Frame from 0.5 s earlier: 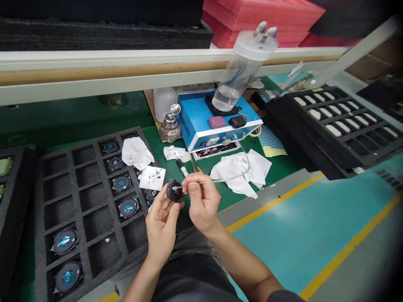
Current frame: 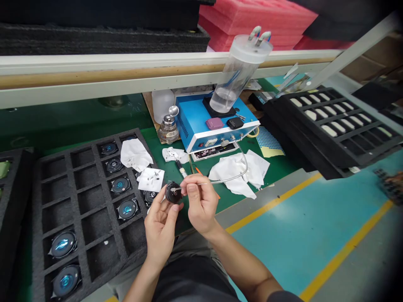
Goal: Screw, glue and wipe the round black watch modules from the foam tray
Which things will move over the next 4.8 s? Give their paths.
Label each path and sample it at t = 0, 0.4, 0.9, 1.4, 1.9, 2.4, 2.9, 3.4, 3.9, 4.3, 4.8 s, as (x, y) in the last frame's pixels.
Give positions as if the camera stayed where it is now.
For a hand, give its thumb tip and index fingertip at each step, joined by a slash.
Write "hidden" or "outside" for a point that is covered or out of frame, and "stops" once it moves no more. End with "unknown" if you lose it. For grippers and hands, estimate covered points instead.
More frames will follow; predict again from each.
round black watch module: (174, 192) (174, 192) (173, 194) (174, 193) (174, 193) (171, 195) (136, 200) (154, 207) (155, 208) (156, 208) (159, 209)
thin clear hose with metal nozzle: (229, 180) (229, 180) (227, 181) (229, 181) (229, 181) (246, 195) (186, 219) stops
glue syringe with white plunger: (183, 172) (183, 172) (183, 172) (183, 172) (183, 172) (183, 172) (183, 172) (189, 174) (186, 149) (207, 159) (201, 185)
left hand: (178, 203)/(168, 185) (178, 203)/(168, 186) (178, 204)/(168, 186) (179, 204)/(168, 185) (179, 204)/(169, 186) (174, 206)/(165, 190) (146, 206)/(132, 196) (156, 212)/(151, 203) (159, 212)/(153, 204) (161, 214)/(154, 204) (163, 214)/(157, 205)
right hand: (190, 185)/(184, 184) (190, 185)/(184, 185) (190, 186)/(185, 185) (191, 186)/(184, 185) (190, 187)/(184, 185) (212, 198)/(205, 196) (199, 203)/(199, 206) (193, 181)/(189, 172) (172, 150)/(169, 153) (217, 151)/(207, 156) (220, 167)/(209, 199)

